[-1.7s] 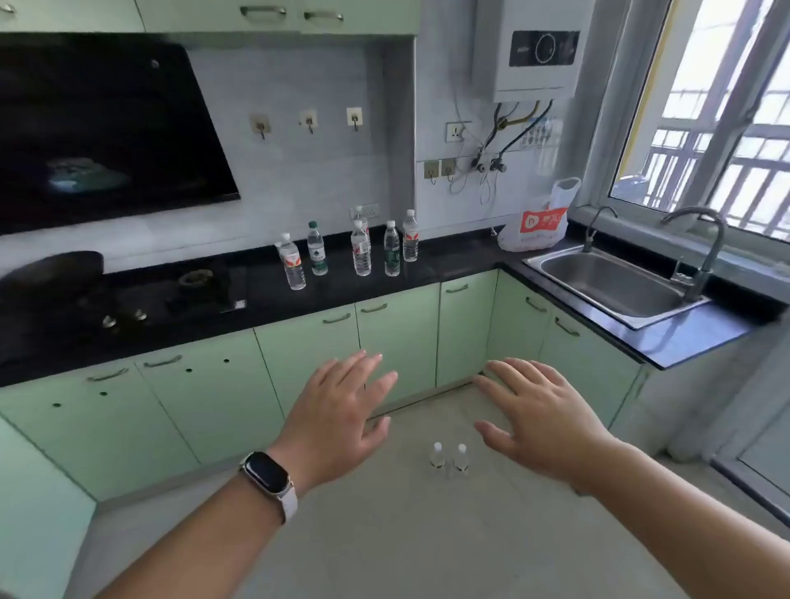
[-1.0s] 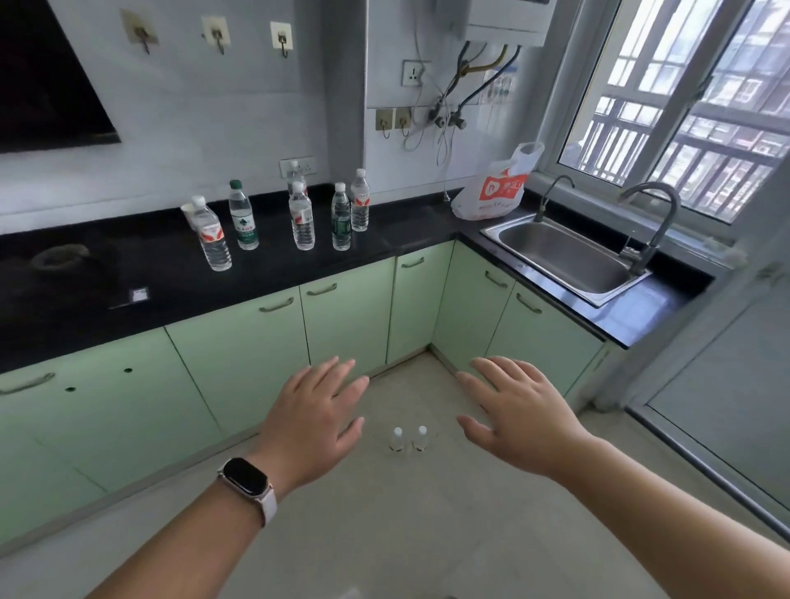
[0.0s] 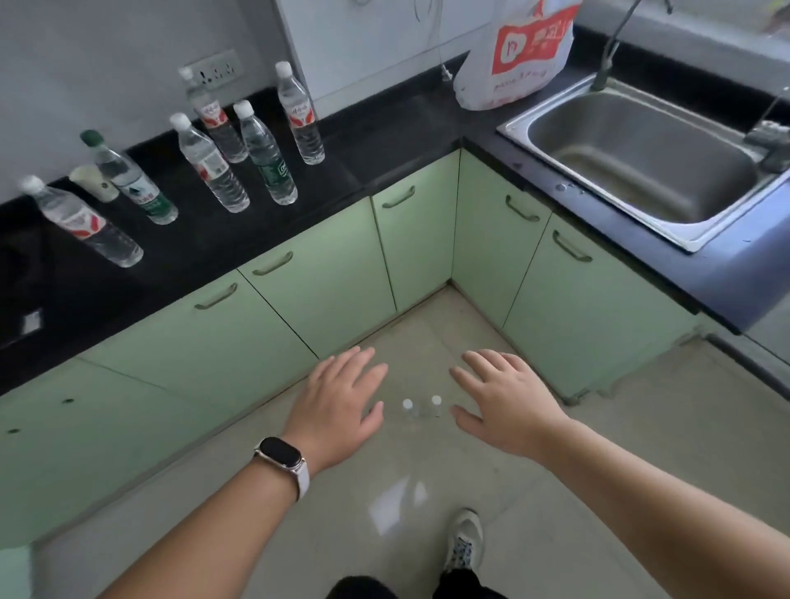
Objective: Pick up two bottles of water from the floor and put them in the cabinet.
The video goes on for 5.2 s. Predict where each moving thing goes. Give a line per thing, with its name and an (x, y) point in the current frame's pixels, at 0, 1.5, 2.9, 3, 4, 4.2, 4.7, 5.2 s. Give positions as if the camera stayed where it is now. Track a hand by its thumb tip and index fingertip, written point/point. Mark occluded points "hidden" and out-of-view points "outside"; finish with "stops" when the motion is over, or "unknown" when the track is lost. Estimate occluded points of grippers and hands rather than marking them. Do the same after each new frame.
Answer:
clear water bottle with red label: (409, 410) (409, 410) (350, 366) (337, 352) (160, 235) (123, 215) outside outside
clear water bottle with red label: (436, 406) (436, 406) (403, 361) (390, 345) (200, 208) (184, 184) (54, 244) outside
left hand: (376, 405)/(375, 379) (412, 417)/(398, 396) (359, 378)/(347, 359) (346, 364)/(333, 345) (175, 231)/(151, 216) (143, 210)/(112, 199) (8, 312)/outside outside
right hand: (457, 408)/(466, 381) (430, 415)/(448, 394) (396, 371)/(412, 345) (380, 355)/(399, 329) (186, 218)/(208, 188) (173, 198)/(179, 161) (48, 261)/(24, 216) outside

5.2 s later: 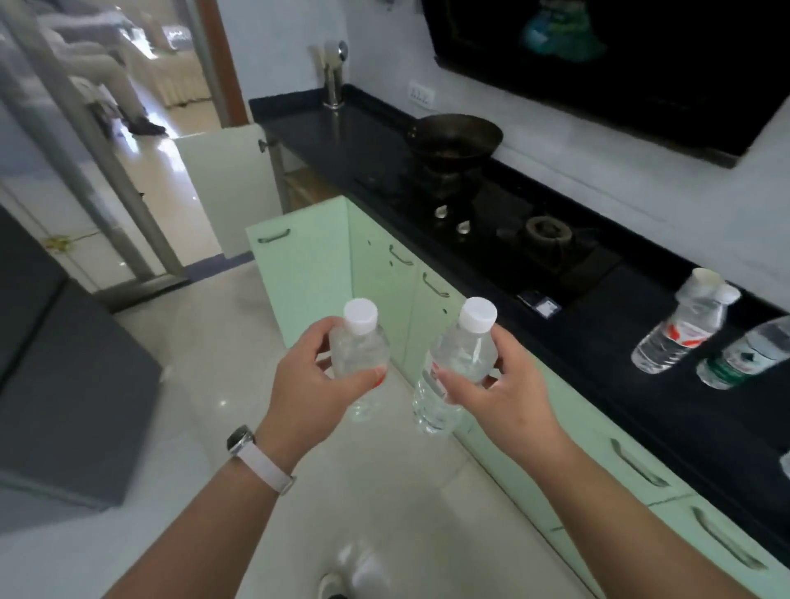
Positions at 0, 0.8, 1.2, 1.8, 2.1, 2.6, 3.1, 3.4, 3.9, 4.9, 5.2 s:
clear water bottle with red label: (359, 358) (64, 308) (66, 236) (38, 170) (34, 138) (114, 121) (184, 112) (210, 113) (228, 116) (286, 178) (300, 177)
clear water bottle with red label: (454, 367) (163, 293) (154, 215) (124, 167) (109, 138) (161, 125) (224, 114) (245, 121) (249, 122) (302, 189) (312, 184)
left hand: (387, 370)/(359, 324) (95, 310)/(63, 286) (91, 240)/(67, 223) (59, 174)/(39, 159) (57, 144)/(39, 125) (128, 130)/(122, 115) (191, 122)/(192, 110) (215, 123)/(218, 112) (230, 122)/(236, 117) (286, 183)/(294, 177) (300, 181)/(308, 174)
right hand: (437, 372)/(459, 327) (151, 295)/(166, 267) (138, 213)/(157, 192) (115, 167)/(125, 148) (95, 135)/(124, 123) (156, 125)/(173, 116) (218, 115)/(232, 107) (240, 120)/(259, 117) (246, 124)/(262, 124) (300, 190)/(312, 189) (315, 186)/(317, 182)

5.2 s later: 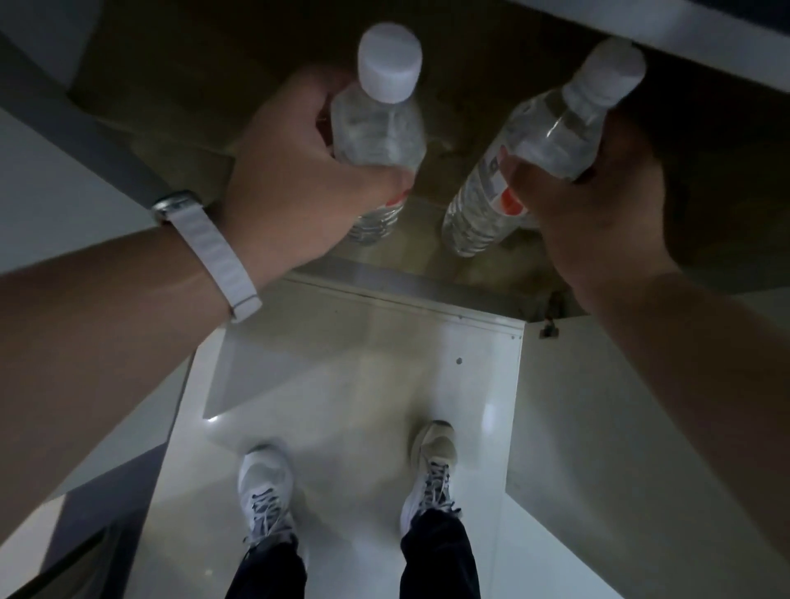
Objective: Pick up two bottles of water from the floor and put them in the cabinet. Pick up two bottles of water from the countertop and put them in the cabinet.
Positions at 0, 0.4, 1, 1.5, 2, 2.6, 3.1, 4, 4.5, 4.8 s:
clear water bottle with red label: (378, 148) (402, 79) (409, 81) (411, 90) (411, 90) (411, 90) (411, 90) hidden hidden hidden
clear water bottle with red label: (525, 161) (522, 117) (520, 114) (527, 137) (527, 137) (527, 137) hidden hidden hidden hidden
left hand: (412, 173)/(369, 87) (438, 84)/(399, 10) (438, 99)/(392, 17) (383, 191)/(377, 105) (295, 347)/(319, 185) unknown
right hand: (514, 158)/(535, 133) (506, 100)/(564, 46) (493, 113)/(584, 38) (541, 160)/(575, 121) (660, 324)/(648, 214) unknown

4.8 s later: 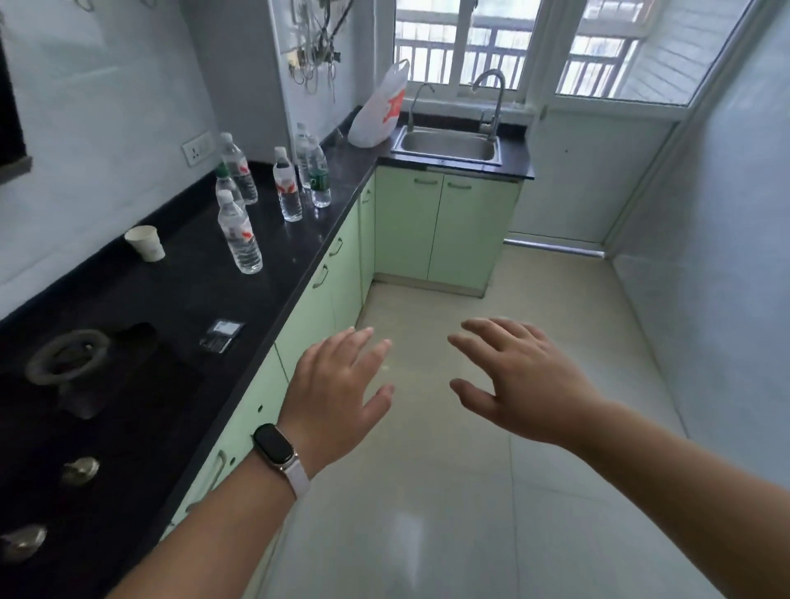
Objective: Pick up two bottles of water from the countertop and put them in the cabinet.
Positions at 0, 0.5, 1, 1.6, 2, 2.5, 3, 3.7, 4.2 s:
left hand: (385, 385)/(378, 348) (420, 305)/(416, 275) (458, 222)/(447, 205) (428, 188)/(416, 177) (375, 162)/(366, 154) (341, 162)/(330, 158) (337, 153)/(321, 154) (302, 184)/(275, 191) (299, 187)/(280, 176)
right hand: (457, 383)/(459, 342) (476, 305)/(478, 279) (502, 220)/(498, 207) (468, 181)/(462, 175) (412, 150)/(410, 145) (368, 143)/(363, 139) (359, 137)/(349, 136) (326, 160)/(317, 154) (319, 173)/(313, 162)

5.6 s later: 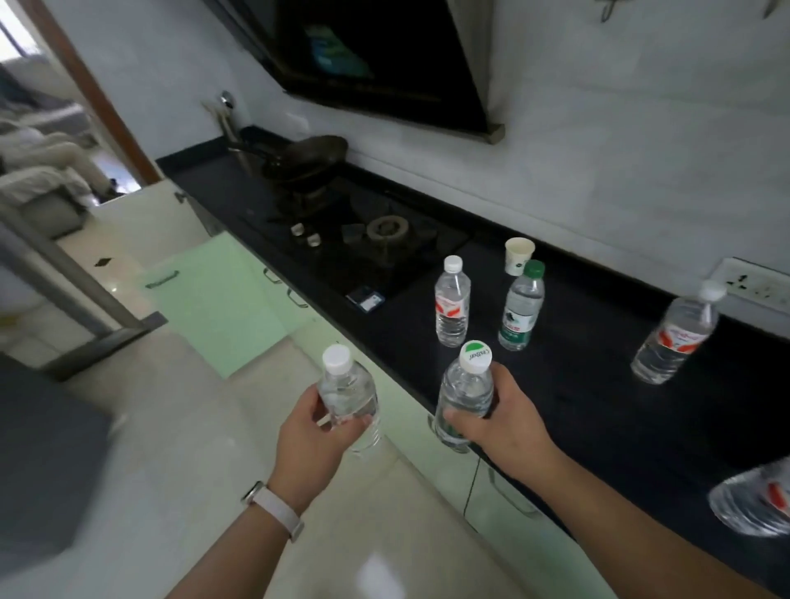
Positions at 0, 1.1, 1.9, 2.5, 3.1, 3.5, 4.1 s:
clear water bottle with red label: (349, 399) outside outside outside outside outside (46, 193)
green-label water bottle with white and green cap: (464, 398) (47, 410) (53, 313) (10, 285) outside (40, 224) (101, 192)
left hand: (366, 421)/(347, 386) outside outside outside outside outside (56, 206)/(54, 196)
right hand: (448, 418)/(465, 374) (28, 436)/(38, 398) (41, 329)/(47, 304) outside/(8, 277) outside (30, 232)/(43, 218) (92, 199)/(105, 190)

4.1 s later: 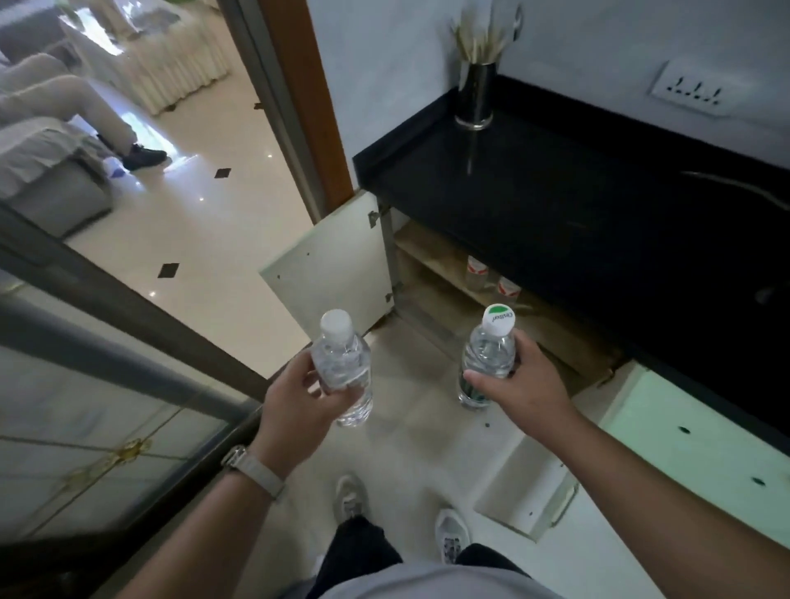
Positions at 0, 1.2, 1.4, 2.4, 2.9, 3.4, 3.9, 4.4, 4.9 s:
clear water bottle with red label: (343, 369) (385, 259) (395, 264) (416, 225) (425, 210) (426, 210) (422, 226) (422, 226) hidden
green-label water bottle with white and green cap: (486, 358) (426, 277) (428, 275) (437, 233) (446, 222) (455, 221) (443, 234) (443, 234) hidden
left hand: (360, 393)/(340, 358) (391, 285)/(388, 269) (401, 284)/(400, 267) (427, 225)/(423, 214) (436, 211)/(433, 198) (435, 218)/(430, 202) (420, 251)/(420, 234) (408, 273)/(412, 257) (386, 246)/(400, 233)
right hand: (467, 379)/(484, 343) (414, 287)/(436, 276) (420, 285)/(436, 275) (431, 228)/(448, 221) (442, 212)/(457, 207) (448, 224)/(468, 218) (430, 245)/(444, 233) (420, 273)/(431, 261) (404, 253)/(427, 247)

